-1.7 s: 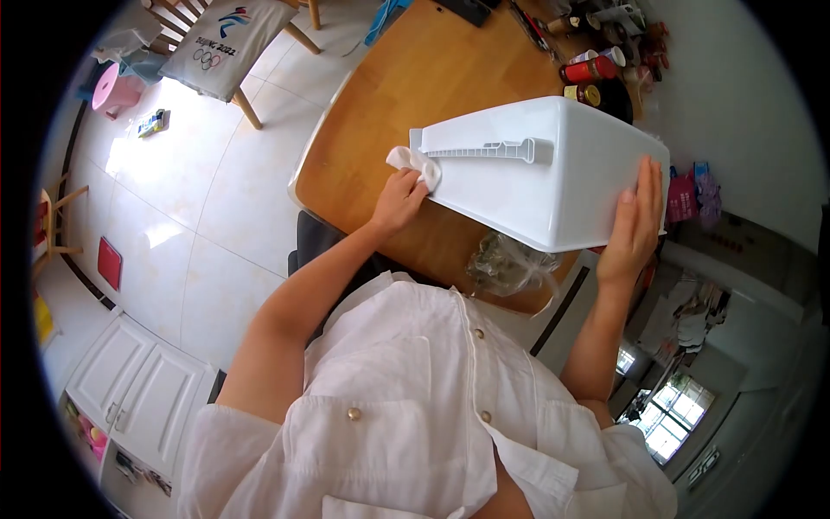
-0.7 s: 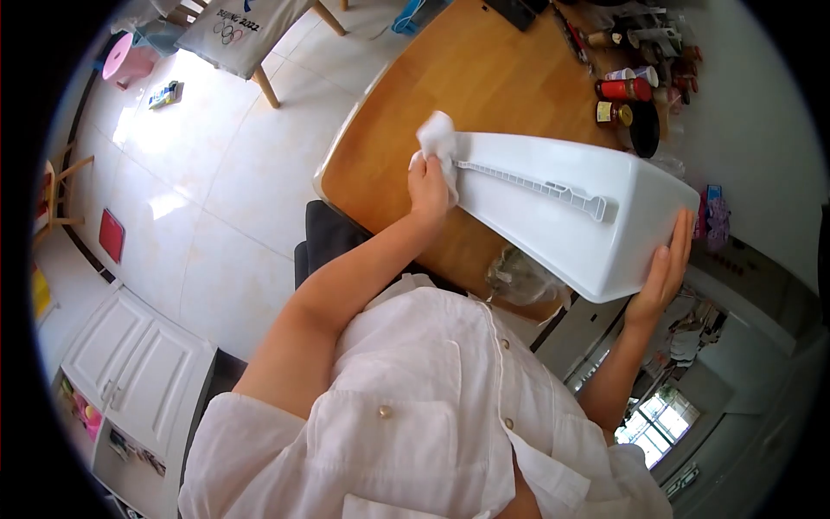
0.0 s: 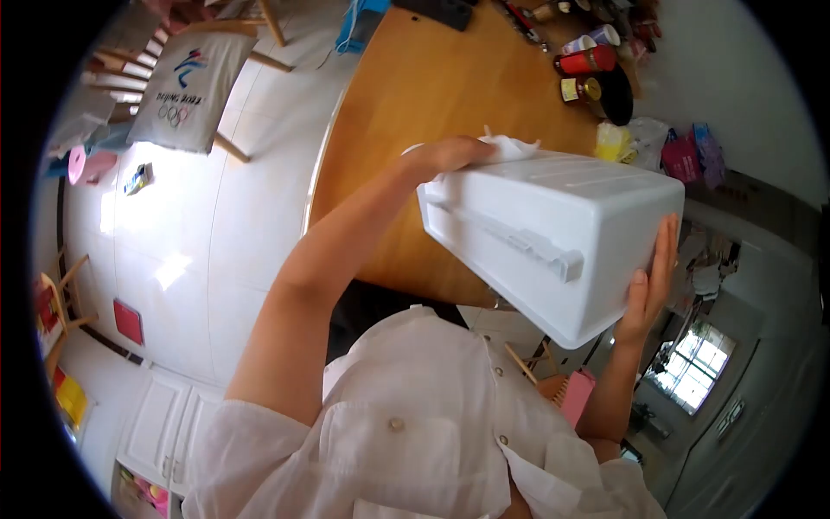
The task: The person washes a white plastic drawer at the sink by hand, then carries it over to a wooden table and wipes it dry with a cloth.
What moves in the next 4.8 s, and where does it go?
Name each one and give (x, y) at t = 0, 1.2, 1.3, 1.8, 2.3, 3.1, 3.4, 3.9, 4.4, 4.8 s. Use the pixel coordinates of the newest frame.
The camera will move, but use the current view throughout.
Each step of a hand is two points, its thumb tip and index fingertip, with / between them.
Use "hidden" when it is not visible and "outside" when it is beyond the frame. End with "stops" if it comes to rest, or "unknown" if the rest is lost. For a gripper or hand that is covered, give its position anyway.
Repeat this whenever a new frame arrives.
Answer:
white plastic drawer: (564, 234) (572, 243) (571, 241) (577, 217) (572, 251) (705, 394) (641, 278) (600, 227) (587, 212) (582, 206)
white cloth: (506, 148) (661, 162) (630, 157) (523, 137) (682, 193) (754, 341) (714, 294) (564, 216) (674, 228) (655, 195)
left hand: (496, 153)/(492, 162) (669, 177)/(675, 194) (638, 175)/(647, 179) (544, 153)/(531, 168) (681, 231)/(696, 223) (731, 374)/(744, 334) (618, 321)/(686, 277) (612, 301)/(667, 226) (601, 285)/(665, 215) (608, 294)/(665, 212)
right hand: (644, 270)/(667, 221) (642, 277)/(662, 234) (644, 271)/(663, 230) (644, 277)/(662, 234) (642, 281)/(664, 241) (723, 348)/(753, 351) (699, 304)/(711, 293) (571, 214)/(559, 202) (668, 238)/(664, 226) (655, 210)/(645, 188)

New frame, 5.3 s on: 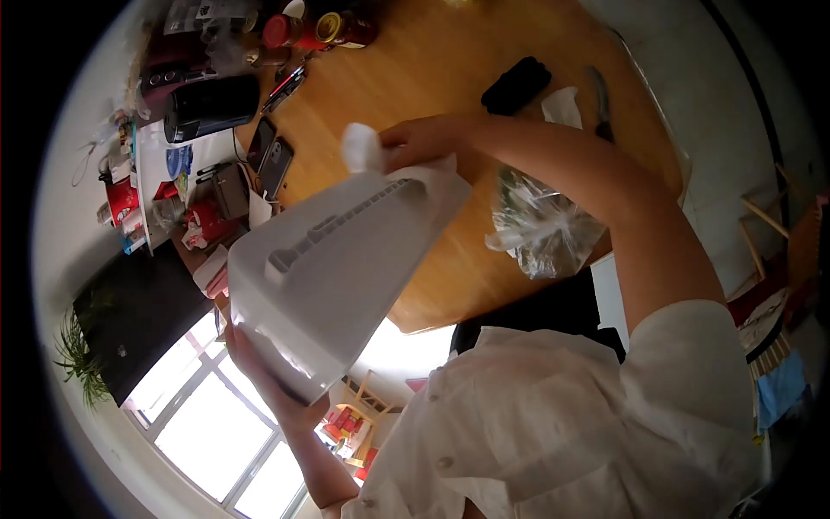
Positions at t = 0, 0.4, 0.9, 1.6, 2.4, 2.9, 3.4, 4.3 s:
white plastic drawer: (335, 272) (336, 268) (337, 277) (333, 280) (331, 299) (332, 301) (313, 317) (306, 315)
white cloth: (367, 149) (376, 150) (407, 146) (367, 168) (446, 166) (464, 190) (296, 325) (329, 371)
left hand: (334, 383)/(238, 329) (305, 380)/(234, 326) (336, 387)/(241, 332) (338, 392)/(245, 341) (335, 387)/(246, 343) (335, 388)/(244, 341) (331, 391)/(242, 341) (296, 433)/(255, 406)
right hand: (384, 175)/(374, 168) (392, 146)/(388, 141) (425, 162)/(416, 157) (391, 185)/(378, 184) (457, 186)/(454, 178) (449, 184)/(451, 182) (351, 364)/(309, 346) (359, 365)/(348, 386)

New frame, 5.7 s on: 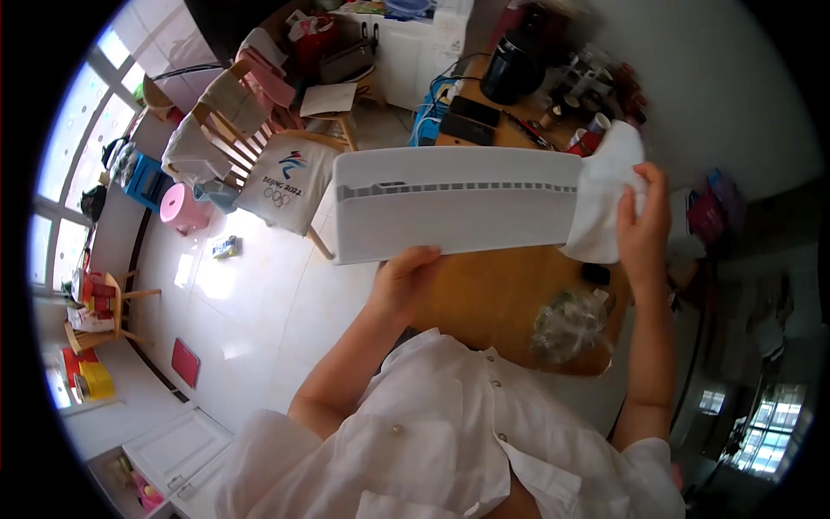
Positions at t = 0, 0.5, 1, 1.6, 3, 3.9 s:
white plastic drawer: (456, 201) (504, 204) (484, 211) (498, 207) (504, 232) (492, 225)
white cloth: (604, 195) (374, 235) (611, 234) (416, 243) (611, 204) (620, 213)
left hand: (424, 251)/(427, 232) (450, 264)/(449, 239) (451, 257)/(452, 241) (460, 283)/(463, 255) (439, 281)/(444, 249) (422, 282)/(421, 240)
right hand: (628, 194)/(633, 168) (423, 256)/(401, 239) (635, 233)/(625, 211) (469, 260)/(442, 247) (631, 215)/(623, 211) (603, 247)/(626, 211)

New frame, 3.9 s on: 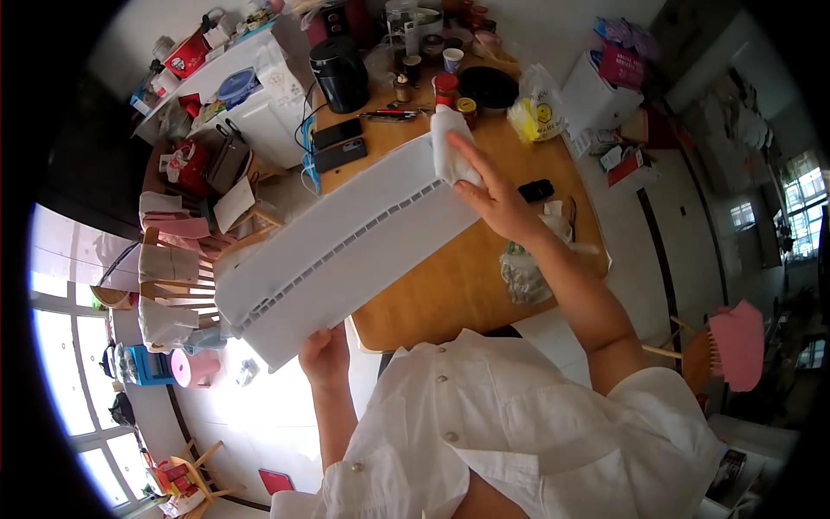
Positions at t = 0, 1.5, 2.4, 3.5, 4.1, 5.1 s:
white plastic drawer: (350, 247) (319, 191) (344, 239) (328, 226) (348, 215) (380, 154)
white cloth: (450, 145) (523, 212) (403, 114) (385, 131) (432, 151) (532, 146)
left hand: (322, 333)/(303, 301) (341, 274)/(326, 233) (299, 315)/(294, 266) (284, 319)/(281, 276) (290, 261)/(289, 238) (237, 176)/(271, 142)
right hand: (460, 188)/(452, 139) (495, 226)/(494, 209) (394, 160)/(378, 122) (400, 154)/(391, 135) (449, 164)/(439, 171) (497, 153)/(494, 117)

